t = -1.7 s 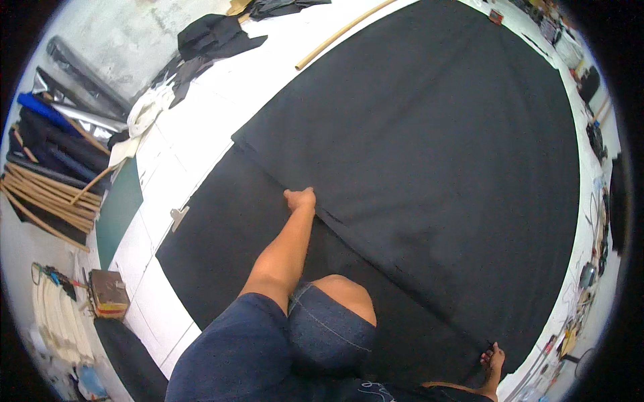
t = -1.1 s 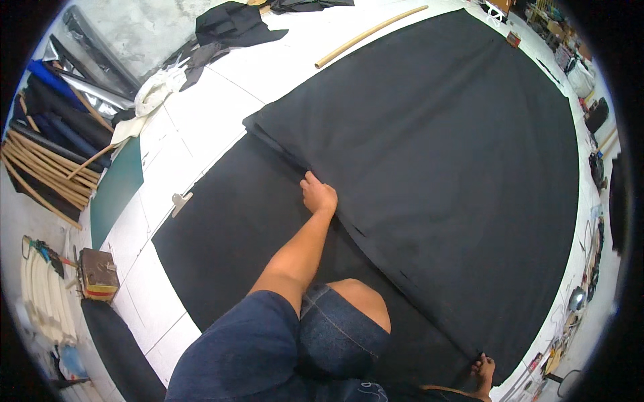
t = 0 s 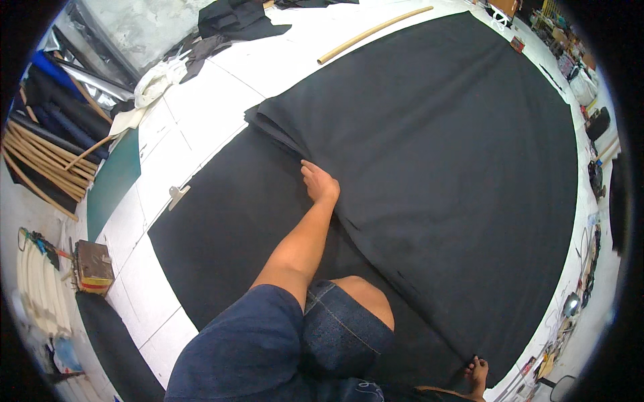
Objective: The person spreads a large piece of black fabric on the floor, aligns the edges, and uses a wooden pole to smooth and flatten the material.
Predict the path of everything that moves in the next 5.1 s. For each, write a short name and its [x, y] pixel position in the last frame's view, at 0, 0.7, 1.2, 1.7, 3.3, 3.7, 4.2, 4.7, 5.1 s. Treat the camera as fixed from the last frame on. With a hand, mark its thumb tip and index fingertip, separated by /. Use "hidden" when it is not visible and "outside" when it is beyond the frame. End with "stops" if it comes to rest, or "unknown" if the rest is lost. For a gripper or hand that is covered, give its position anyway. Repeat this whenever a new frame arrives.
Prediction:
large black fabric sheet: [443, 179] [443, 183] [453, 202] [471, 199] [459, 177] [434, 170] [430, 169] [455, 176] [470, 202]
left hand: [327, 181]/[301, 163] [327, 180]/[300, 169] [304, 160]/[300, 160] [290, 155]/[286, 161] [307, 168]/[303, 173] [280, 150]/[263, 144] [274, 145]/[260, 133] [291, 148]/[273, 139] [333, 209]/[331, 186]
right hand: [477, 356]/[478, 358] [481, 362]/[476, 364] [477, 351]/[472, 353] [486, 357]/[476, 359] [479, 367]/[470, 371] [477, 355]/[468, 362] [481, 364]/[474, 367] [476, 373]/[473, 375] [476, 365]/[470, 367]

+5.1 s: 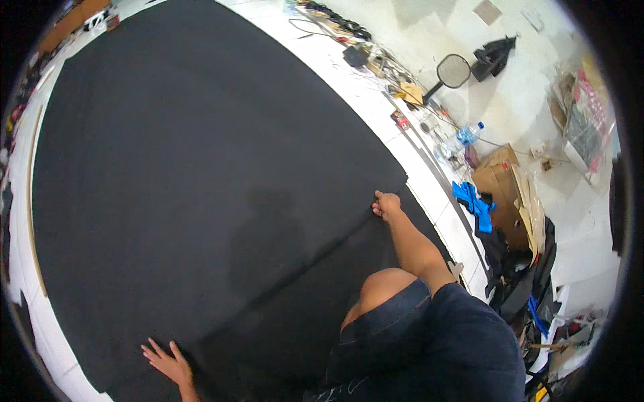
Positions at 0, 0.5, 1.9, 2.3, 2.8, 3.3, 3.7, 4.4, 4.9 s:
large black fabric sheet: [191, 166] [196, 156] [140, 161] stops
right hand: [374, 190]/[376, 196] [384, 178]/[391, 181] [426, 270]/[423, 260] [476, 299]/[478, 283] unknown

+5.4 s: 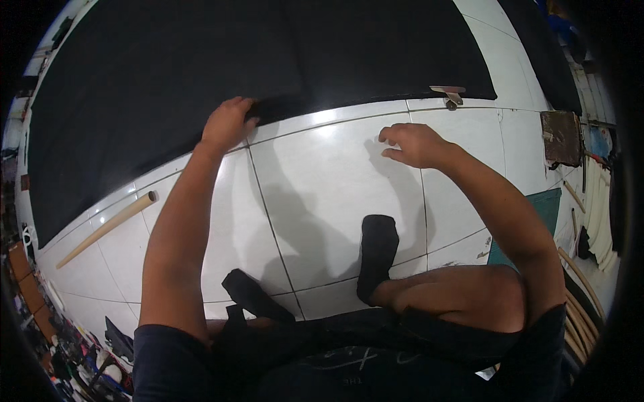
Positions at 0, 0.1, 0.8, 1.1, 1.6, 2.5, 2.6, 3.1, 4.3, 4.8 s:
large black fabric sheet: [171, 55] [174, 54] [157, 65] [161, 58] [155, 50] [155, 51] [156, 49] [147, 43] stops
left hand: [254, 117]/[251, 101] [254, 111]/[250, 101] [254, 96]/[247, 90] [249, 93]/[241, 91] [250, 104]/[242, 95] [259, 122]/[253, 105] [264, 126]/[255, 104] [220, 117]/[197, 106] [197, 138]/[172, 142] [133, 170]/[125, 172]
right hand: [388, 153]/[386, 140] [391, 154]/[390, 142] [392, 158]/[394, 146] [389, 157]/[391, 145] [381, 154]/[383, 142] [366, 153]/[368, 141] [363, 150]/[365, 139] [299, 116]/[285, 97] [315, 108]/[304, 95] [320, 109]/[308, 93]

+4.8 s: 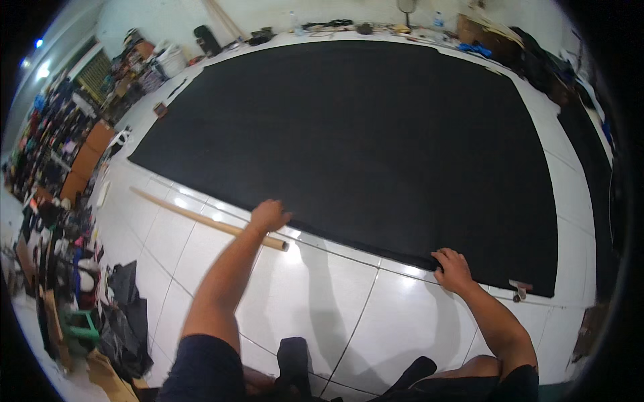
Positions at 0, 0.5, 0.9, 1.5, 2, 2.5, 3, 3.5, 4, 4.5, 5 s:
large black fabric sheet: [307, 126] [307, 126] [307, 126] [307, 126] [307, 126] [307, 126] [307, 126] [307, 126] [307, 126] [307, 126] [364, 161]
left hand: [296, 216]/[286, 211] [268, 247]/[255, 243] [279, 239]/[269, 227] [381, 241]/[381, 217] [428, 260]/[417, 235] [420, 273]/[421, 257] [386, 232]/[375, 219] [412, 256]/[406, 241] [427, 273]/[420, 262] [425, 268]/[419, 252] [434, 268]/[423, 253]
right hand: [441, 269]/[440, 255] [430, 283]/[430, 272] [447, 267]/[449, 262] [480, 265]/[481, 264] [475, 254]/[481, 245] [481, 247]/[489, 239] [480, 248]/[488, 240] [488, 232]/[492, 228] [444, 157]/[450, 151] [440, 148]/[446, 142] [443, 149]/[451, 143]

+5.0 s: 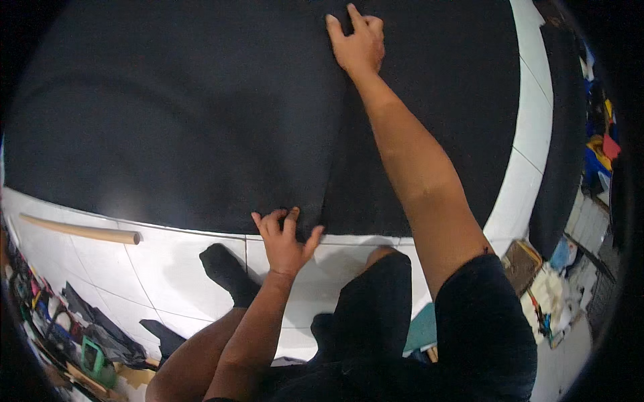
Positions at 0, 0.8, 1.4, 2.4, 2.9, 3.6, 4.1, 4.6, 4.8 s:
large black fabric sheet: [171, 75] [156, 58] [147, 25] [162, 36] [161, 33] [142, 31] [143, 47] [181, 30] [176, 29]
left hand: [316, 227]/[297, 208] [257, 217]/[263, 221] [308, 235]/[306, 218] [311, 229]/[311, 220] [315, 232]/[315, 220] [163, 226]/[164, 198] [192, 253]/[192, 233] [227, 219]/[230, 204] [226, 207]/[223, 193]
right hand: [333, 17]/[353, 4] [331, 7]/[352, 18] outside outside outside [322, 196]/[329, 195] [312, 223]/[312, 208] [322, 224]/[329, 207] [326, 221]/[332, 209]

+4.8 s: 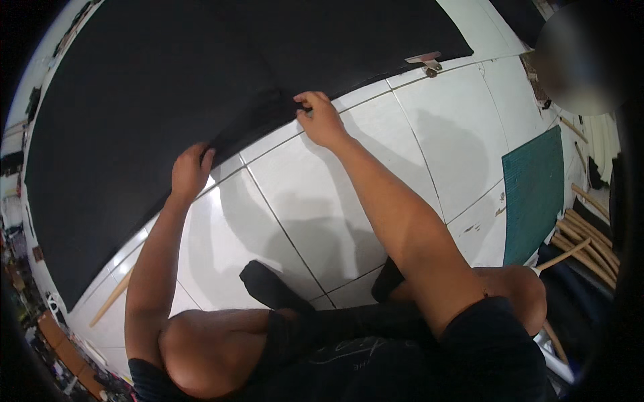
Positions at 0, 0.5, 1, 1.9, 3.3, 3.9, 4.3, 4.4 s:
large black fabric sheet: [136, 90] [117, 102] [123, 98] [121, 92] [117, 89] [86, 136] [86, 155] [84, 151]
left hand: [211, 152]/[207, 147] [220, 158]/[216, 145] [210, 153]/[207, 142] [209, 153]/[206, 138] [215, 152]/[211, 142] [136, 206]/[133, 205] [144, 216]/[142, 220] [139, 216]/[138, 220]
right hand: [298, 112]/[296, 100] [292, 121]/[288, 93] [292, 101]/[288, 81] [295, 124]/[290, 114] [302, 115]/[300, 104] [282, 103]/[272, 79] [290, 100]/[280, 92] [286, 102]/[281, 95]

